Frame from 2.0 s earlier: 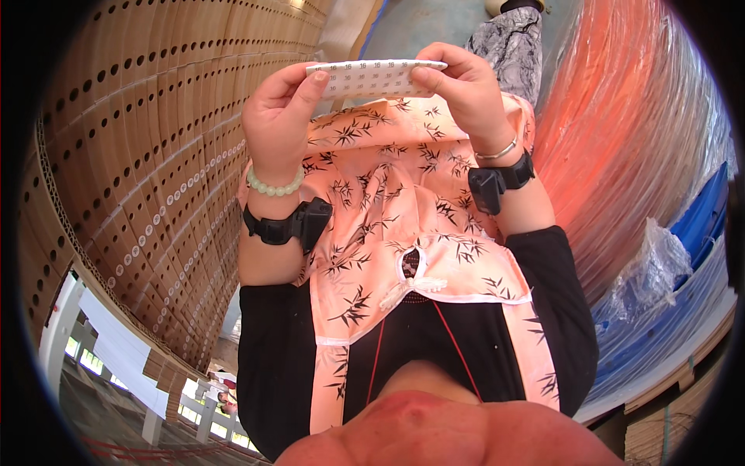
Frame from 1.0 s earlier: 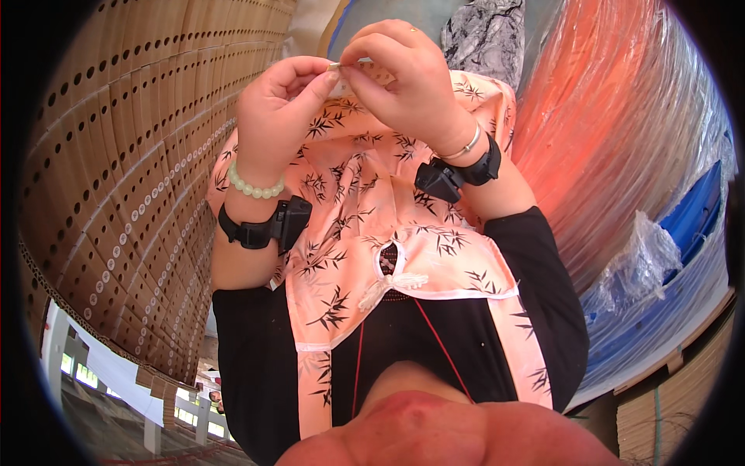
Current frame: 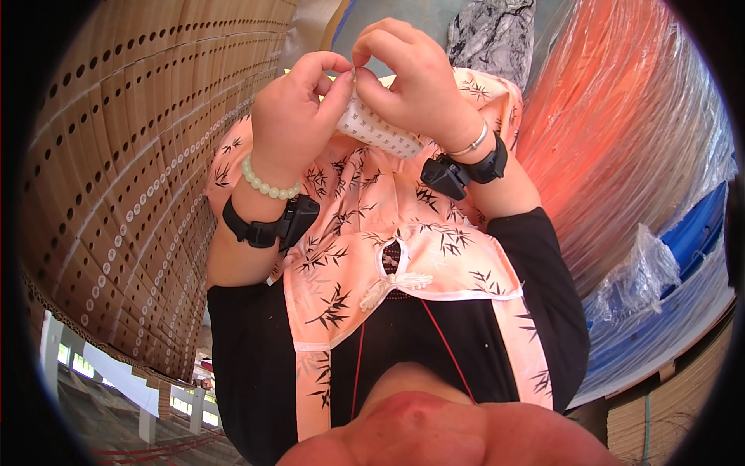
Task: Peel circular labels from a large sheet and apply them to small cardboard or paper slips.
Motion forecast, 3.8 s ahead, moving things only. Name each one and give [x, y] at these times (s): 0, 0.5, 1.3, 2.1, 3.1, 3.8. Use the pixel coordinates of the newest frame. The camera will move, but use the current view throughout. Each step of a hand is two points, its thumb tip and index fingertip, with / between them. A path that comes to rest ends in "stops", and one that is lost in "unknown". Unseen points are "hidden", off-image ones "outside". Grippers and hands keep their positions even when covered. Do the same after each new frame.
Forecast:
sheet of numbered labels with yellow backing: [375, 126] [377, 123] [369, 146] [374, 141] [349, 129] [354, 128]
small round white label: hidden [351, 68] [369, 31] [290, 67] hidden hidden
left hand: [349, 78]/[344, 68] [342, 74]/[343, 66] [342, 108]/[347, 93] [340, 113]/[342, 96] [286, 74]/[288, 59] [292, 68]/[295, 56]
right hand: [360, 71]/[363, 63] [358, 74]/[355, 68] [370, 29]/[368, 30] [291, 68]/[293, 69] [294, 58]/[301, 57] [299, 54]/[319, 51]

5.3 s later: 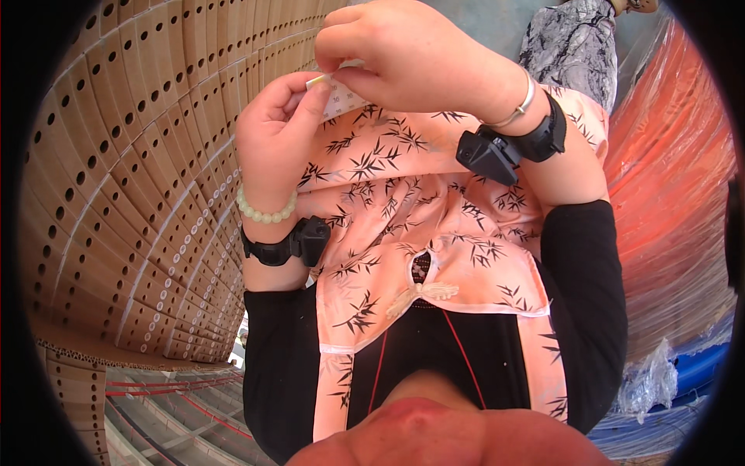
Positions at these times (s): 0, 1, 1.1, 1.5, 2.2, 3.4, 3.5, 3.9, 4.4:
sheet of numbered labels with yellow backing: [343, 98] [372, 133] [372, 135] [375, 129] [374, 131] [397, 169] stops
small round white label: hidden hidden hidden [319, 75] [323, 69] [329, 57] stops
left hand: [322, 88]/[323, 78] [329, 92]/[325, 82] [329, 93]/[325, 83] [314, 89]/[314, 76] [320, 96]/[320, 84] [387, 139]/[389, 127] [387, 141]/[388, 128] [381, 144]/[384, 132] [389, 146]/[390, 132]
right hand: [344, 71]/[353, 64] [338, 80]/[342, 71] [338, 80]/[341, 72] [341, 72]/[339, 65] [340, 61]/[339, 59] [331, 59]/[335, 56] stops

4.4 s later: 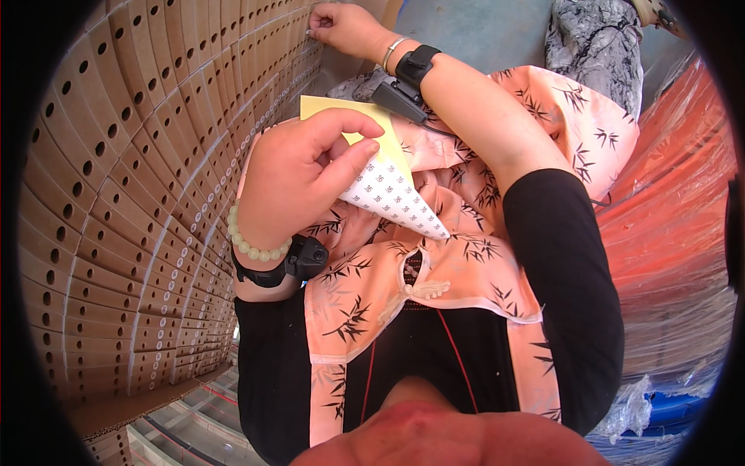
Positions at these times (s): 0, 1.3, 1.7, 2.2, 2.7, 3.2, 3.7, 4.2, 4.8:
sheet of numbered labels with yellow backing: [380, 178] [383, 175] [384, 166] [367, 89] [351, 83] [353, 111] [353, 111] [355, 116] [363, 121]
left hand: [369, 150]/[371, 133] [372, 146]/[372, 129] [369, 134]/[371, 120] [290, 80]/[283, 55] [328, 90]/[318, 72] [321, 94]/[328, 84] [319, 90]/[327, 80] [327, 93]/[328, 78] [332, 97]/[331, 85]
right hand: [309, 36]/[313, 32] [325, 14]/outside [324, 22]/[340, 5] [360, 53]/[363, 47] [359, 78]/[347, 67] [359, 81]/[350, 75] [359, 79]/[351, 71] [354, 91]/[350, 80] [350, 88]/[341, 73]

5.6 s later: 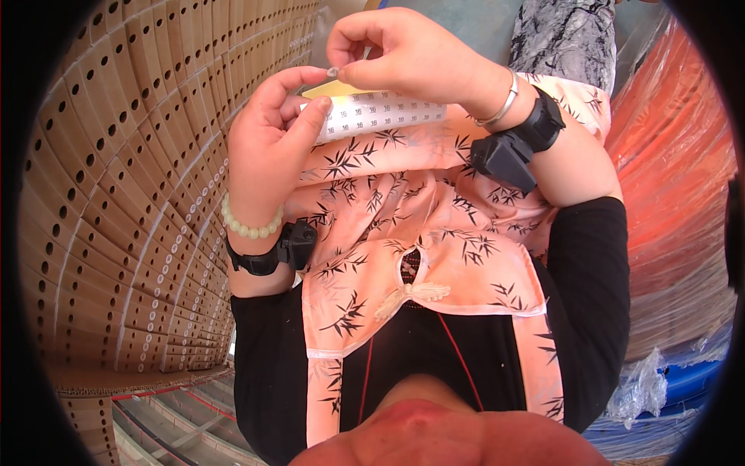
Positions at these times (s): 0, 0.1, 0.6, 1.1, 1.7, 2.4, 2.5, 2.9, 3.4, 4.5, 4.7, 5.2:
sheet of numbered labels with yellow backing: [370, 112] [373, 110] [391, 142] [389, 141] [391, 140] [391, 147] [390, 147] [391, 140] [392, 136] [376, 49] [371, 21] [389, 3]
small round white label: [333, 71] [339, 48] [314, 44] [302, 50] [302, 50] hidden hidden hidden hidden hidden hidden hidden
left hand: [323, 101]/[321, 78] [325, 109]/[323, 84] [361, 155]/[367, 130] [355, 151]/[361, 126] [362, 149]/[366, 126] [357, 151]/[365, 129] [357, 150]/[365, 129] [364, 147]/[367, 127] [364, 148]/[367, 130] [339, 59]/[345, 42] [346, 39]/[346, 24] [374, 23]/[370, 10]
right hand: [344, 75]/[343, 72] [352, 48]/[349, 49] [316, 46]/[319, 45] [305, 48]/[305, 49] [304, 49]/[305, 48] [303, 47]/[301, 47] [302, 48]/[302, 48] [305, 45]/[313, 36] [312, 45]/[328, 18] [407, 45]/[390, 23] [402, 14]/outside [409, 4]/outside

